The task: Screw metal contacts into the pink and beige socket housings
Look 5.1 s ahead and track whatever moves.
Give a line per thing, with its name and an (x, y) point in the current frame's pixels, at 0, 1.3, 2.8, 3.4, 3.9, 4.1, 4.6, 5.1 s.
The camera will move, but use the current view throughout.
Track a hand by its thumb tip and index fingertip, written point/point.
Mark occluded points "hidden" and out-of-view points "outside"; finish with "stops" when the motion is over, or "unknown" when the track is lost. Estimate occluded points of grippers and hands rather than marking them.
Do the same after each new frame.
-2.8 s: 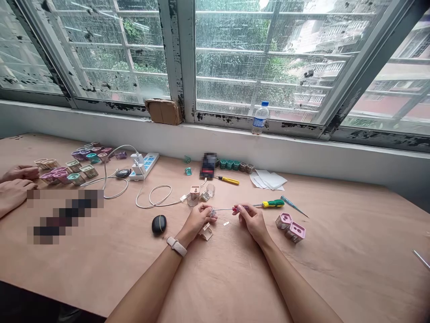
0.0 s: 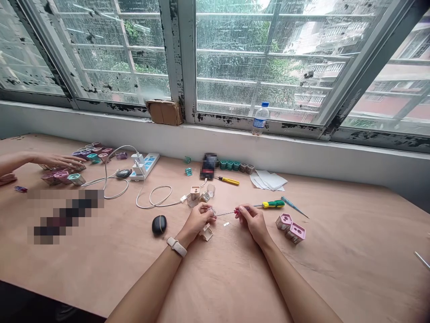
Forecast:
left hand: (216, 209)/(212, 207) (219, 210)/(214, 208) (220, 215)/(216, 211) (221, 215)/(216, 211) (220, 219)/(217, 210) (220, 218)/(216, 210) (218, 213)/(216, 210) (218, 212)/(216, 210)

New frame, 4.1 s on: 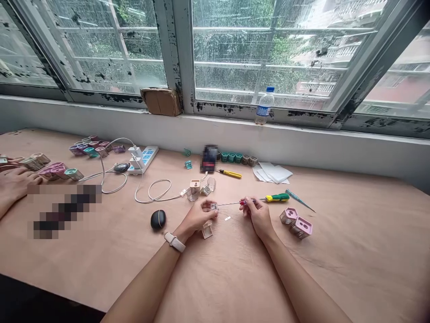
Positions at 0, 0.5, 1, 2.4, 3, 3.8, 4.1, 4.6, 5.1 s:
small screwdriver with red and purple handle: (239, 203) (238, 203) (239, 204) (236, 206) (230, 207) stops
left hand: (221, 212)/(217, 204) (219, 208)/(217, 204) (219, 206)/(217, 204) (221, 213)/(219, 202) (213, 207)/(213, 195) stops
right hand: (245, 196)/(241, 201) (245, 197)/(241, 202) (245, 197)/(241, 202) (240, 202)/(238, 206) (233, 206)/(232, 209) (232, 207)/(233, 209) (232, 206)/(233, 210) (232, 208)/(233, 209) (232, 206)/(235, 212)

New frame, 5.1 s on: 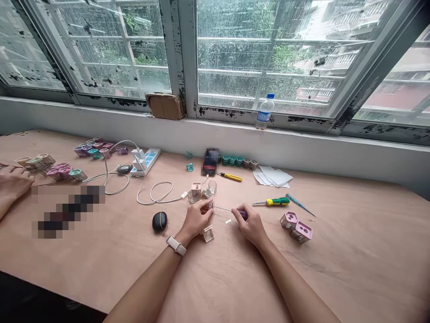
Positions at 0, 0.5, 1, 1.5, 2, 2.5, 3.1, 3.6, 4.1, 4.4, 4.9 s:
small screwdriver with red and purple handle: (231, 211) (231, 210) (232, 211) (236, 210) (244, 213) (244, 215) (239, 214) (241, 215) stops
right hand: (233, 209)/(236, 215) (234, 208)/(236, 214) (236, 208)/(235, 212) (238, 206)/(239, 208) (245, 203)/(248, 213) (244, 203)/(248, 214) (239, 205)/(242, 214) (241, 205)/(244, 214) (244, 204)/(247, 214) stops

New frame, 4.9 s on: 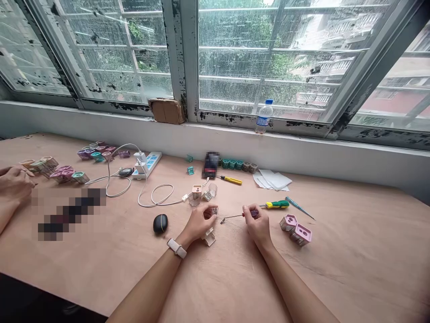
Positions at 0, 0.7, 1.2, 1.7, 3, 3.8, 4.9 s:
small screwdriver with red and purple handle: (242, 214) (238, 214) (237, 214) (236, 212) (222, 223) (234, 214) (233, 214)
left hand: (216, 216)/(219, 207) (214, 220)/(221, 209) (214, 221)/(222, 210) (216, 215)/(220, 208) (212, 207)/(214, 201) (213, 210)/(216, 204) (214, 214)/(218, 206)
right hand: (243, 205)/(246, 215) (239, 207)/(241, 214) (238, 207)/(240, 213) (238, 207)/(239, 212) (223, 221)/(223, 224) (235, 210)/(236, 216) (235, 210)/(235, 217)

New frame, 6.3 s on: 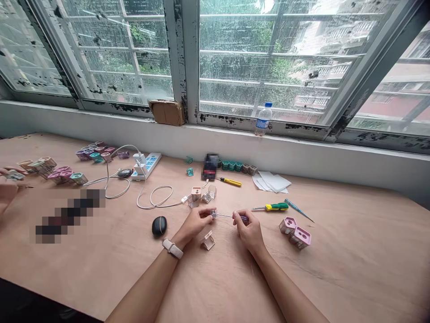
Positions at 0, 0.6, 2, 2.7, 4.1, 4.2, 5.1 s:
small grey socket insert: (214, 214) (213, 214) (205, 202) (208, 207) (214, 213) stops
left hand: (214, 218)/(218, 208) (214, 217)/(218, 208) (204, 206)/(202, 200) (208, 207)/(209, 204) (216, 215)/(217, 211) stops

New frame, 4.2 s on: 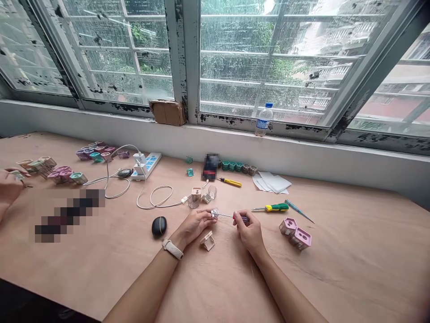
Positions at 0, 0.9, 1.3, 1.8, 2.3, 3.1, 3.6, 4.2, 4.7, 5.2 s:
beige square socket housing: (208, 241) (208, 241) (208, 241) (208, 241) (208, 241) (208, 241) (208, 242) (205, 247) (200, 247) (200, 247)
left hand: (216, 215)/(217, 211) (217, 214)/(219, 211) (217, 215)/(219, 210) (217, 213)/(218, 210) (216, 211)/(216, 207) (216, 213)/(215, 206) (213, 210)/(211, 206) stops
right hand: (234, 212)/(234, 219) (233, 213)/(234, 221) (233, 213)/(234, 221) (234, 213)/(235, 222) (237, 212)/(237, 220) (234, 219)/(233, 220) (216, 238)/(212, 231) (212, 244)/(209, 240) (208, 248)/(206, 240) (208, 244)/(205, 243)

